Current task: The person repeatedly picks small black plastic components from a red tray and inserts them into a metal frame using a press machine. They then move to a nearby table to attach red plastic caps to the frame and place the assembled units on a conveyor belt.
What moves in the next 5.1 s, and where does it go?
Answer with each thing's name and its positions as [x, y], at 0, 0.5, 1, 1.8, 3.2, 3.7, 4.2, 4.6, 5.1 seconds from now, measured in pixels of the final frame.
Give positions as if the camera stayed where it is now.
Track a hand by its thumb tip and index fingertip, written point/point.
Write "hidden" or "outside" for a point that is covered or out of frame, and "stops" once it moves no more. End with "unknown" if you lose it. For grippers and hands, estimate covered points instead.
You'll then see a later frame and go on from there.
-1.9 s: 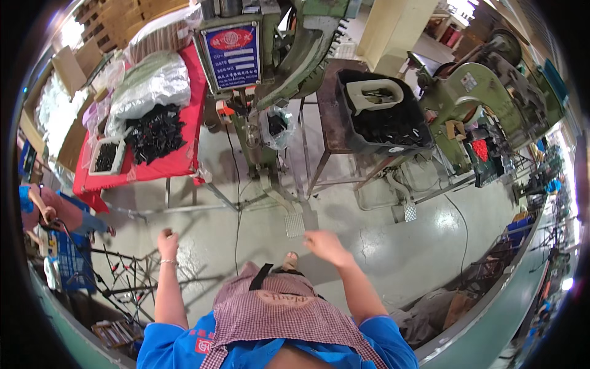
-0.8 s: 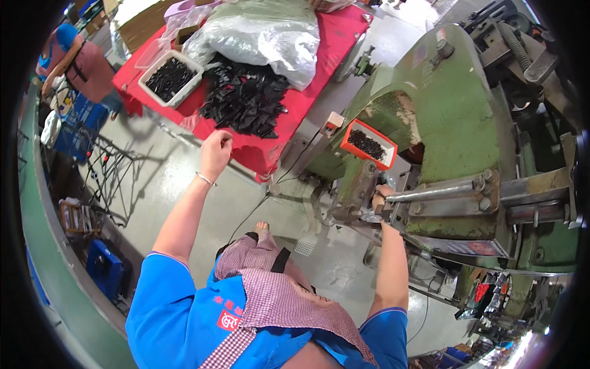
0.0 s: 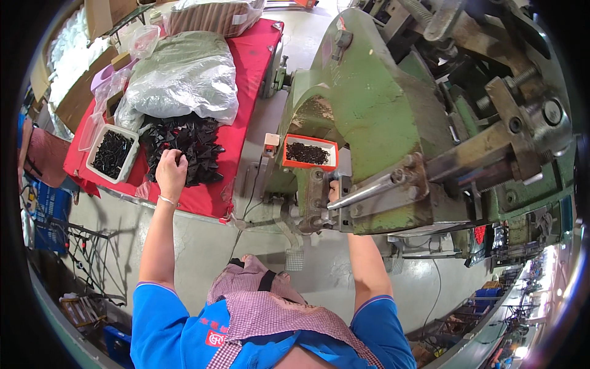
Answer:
small flat black plastic piece: [178, 159] [213, 200] [236, 227] [263, 238] [288, 226] [270, 237] [266, 243] [264, 244] [274, 245]
left hand: [183, 155]/[181, 155] [216, 201]/[215, 198] [236, 229]/[235, 224] [259, 235]/[258, 234] [291, 230]/[287, 230] [274, 238]/[274, 237] [268, 239]/[269, 238] [267, 243]/[267, 242] [273, 245]/[273, 244]
right hand: [336, 192]/[337, 189] [339, 183]/[339, 178] [332, 217]/[332, 216] [339, 185]/[339, 186] [335, 191]/[335, 191] [329, 180]/[329, 180] [326, 180]/[326, 180] [333, 196]/[333, 196] [342, 200]/[342, 199]

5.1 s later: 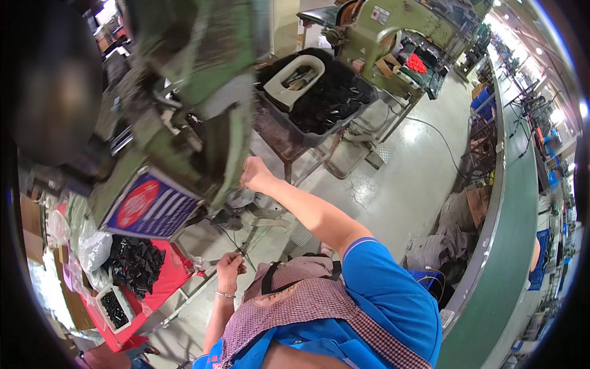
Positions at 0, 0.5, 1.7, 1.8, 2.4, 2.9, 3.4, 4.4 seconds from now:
long black strap: hidden hidden hidden hidden [440, 78] [440, 78] [462, 73] [444, 104]
small flat black plastic piece: [242, 256] [315, 164] [385, 105] [391, 107] [423, 116] [428, 94] [426, 90] [422, 78]
left hand: [239, 257]/[240, 256] [318, 165]/[316, 164] [375, 101]/[381, 101] [384, 106]/[389, 105] [426, 118]/[424, 116] [430, 97]/[428, 95] [428, 102]/[427, 101] [425, 80]/[424, 80]
right hand: [235, 180]/[236, 179] [352, 176]/[350, 176] [429, 82]/[428, 82] [427, 81]/[426, 82] [429, 87]/[426, 86] [430, 94]/[430, 89] [476, 81]/[474, 78] [443, 102]/[440, 97]

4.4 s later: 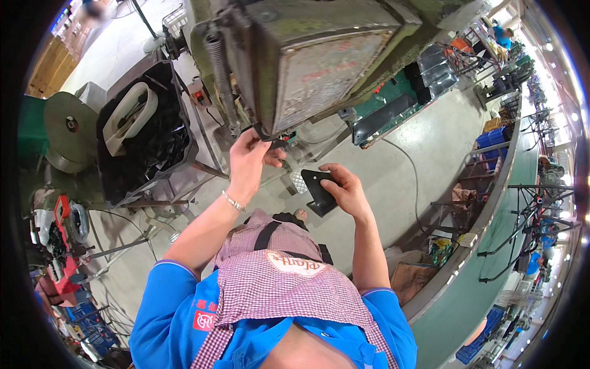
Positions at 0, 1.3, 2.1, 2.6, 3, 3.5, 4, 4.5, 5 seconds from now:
long black strap: [318, 191] [279, 164] [290, 169] [275, 149] stops
small red plastic cap: hidden hidden [352, 82] [375, 197] [378, 257] hidden hidden hidden hidden
left hand: [268, 138]/[272, 136] [258, 148]/[258, 145] [254, 150]/[251, 146] [245, 148]/[246, 153] [291, 211]/[291, 209] [374, 263]/[373, 260] [398, 269]/[398, 266] [427, 237]/[425, 235] [491, 244]/[491, 238]
right hand: [324, 183]/[323, 171] [350, 108]/[355, 102] [350, 90]/[352, 85] [374, 200]/[373, 197] [378, 258]/[377, 258] [404, 314]/[403, 313] [433, 319]/[431, 317] [460, 291]/[457, 290] [441, 346]/[438, 345]

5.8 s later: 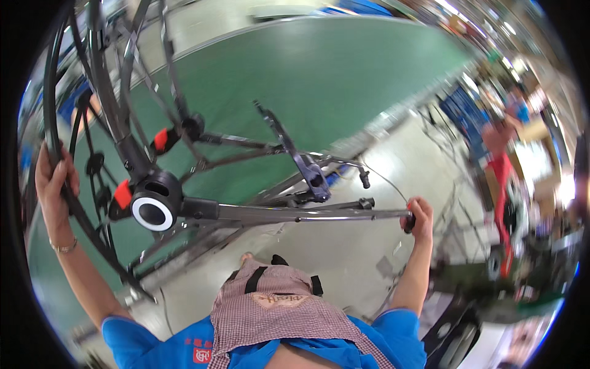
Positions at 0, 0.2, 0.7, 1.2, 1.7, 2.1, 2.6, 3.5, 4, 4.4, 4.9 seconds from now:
black tubular stroller frame: [175, 184] [242, 170] [330, 195] [374, 272] [413, 317] [421, 323] [426, 328] [422, 325] [426, 331] [433, 355] [423, 309]
left hand: [66, 162]/[66, 143] [168, 94]/[173, 78] [344, 100]/[351, 91] [429, 120]/[432, 116] [455, 180]/[453, 178] [463, 213]/[461, 211] [466, 224]/[465, 221] [461, 222]/[460, 220] [465, 223]/[462, 222] [464, 225]/[462, 223] [461, 238]/[461, 232]
right hand: [411, 203]/[407, 208] [433, 246]/[430, 251] [396, 347]/[389, 351] outside outside outside outside outside outside outside [371, 359]/[373, 357]

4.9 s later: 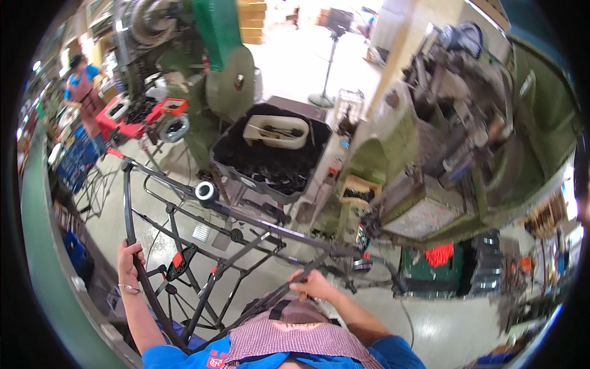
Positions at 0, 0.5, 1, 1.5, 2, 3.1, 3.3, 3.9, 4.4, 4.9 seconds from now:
black tubular stroller frame: [221, 249] [197, 270] [148, 233] [144, 209] [150, 209] [159, 200] [157, 209] [163, 201] [154, 178] [154, 174]
long black strap: hidden hidden hidden [171, 164] hidden [153, 145] [162, 147] [156, 143] [169, 154] [174, 157]
small red plastic cap: [366, 256] [337, 274] [258, 151] hidden hidden hidden hidden hidden hidden hidden
left hand: [138, 242]/[135, 242] [138, 259]/[129, 253] [118, 235]/[114, 236] [136, 220]/[134, 215] [145, 183]/[145, 178] [130, 131]/[131, 129] [142, 127]/[144, 125] [150, 123]/[153, 120] [131, 124]/[135, 124] [136, 122]/[140, 119]
right hand: [292, 286]/[290, 282] [280, 298]/[276, 294] [191, 230]/[189, 229] [156, 196]/[158, 200] [155, 185]/[156, 182] [203, 261]/[200, 273] [196, 275]/[188, 289] [188, 263]/[187, 275] [162, 222]/[161, 232] [167, 209]/[162, 220]

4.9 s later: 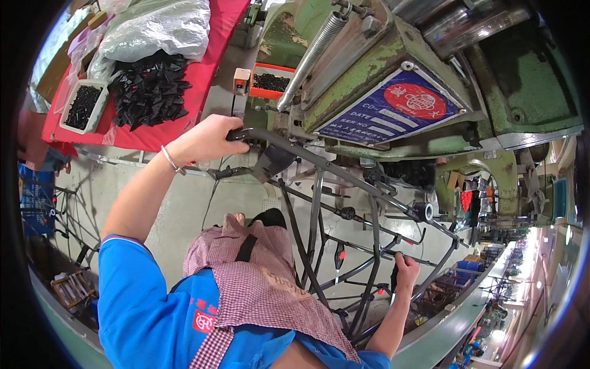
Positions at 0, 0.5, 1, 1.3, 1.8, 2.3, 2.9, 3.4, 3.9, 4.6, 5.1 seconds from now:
black tubular stroller frame: [355, 231] [354, 230] [354, 236] [345, 243] [332, 262] [362, 294] [199, 247] [110, 256] [93, 248] stops
left hand: [242, 150]/[237, 136] [238, 160]/[231, 140] [240, 161]/[234, 143] [222, 191]/[212, 180] [320, 251]/[328, 238] outside unknown
right hand: [398, 255]/[399, 266] [398, 250]/[399, 260] [395, 254]/[395, 261] [376, 261]/[375, 263] [333, 297]/[335, 296] [284, 325]/[289, 321] [216, 321]/[219, 316] [237, 314]/[235, 304] [286, 266]/[287, 257] [305, 129]/[308, 127] [309, 132]/[311, 128]

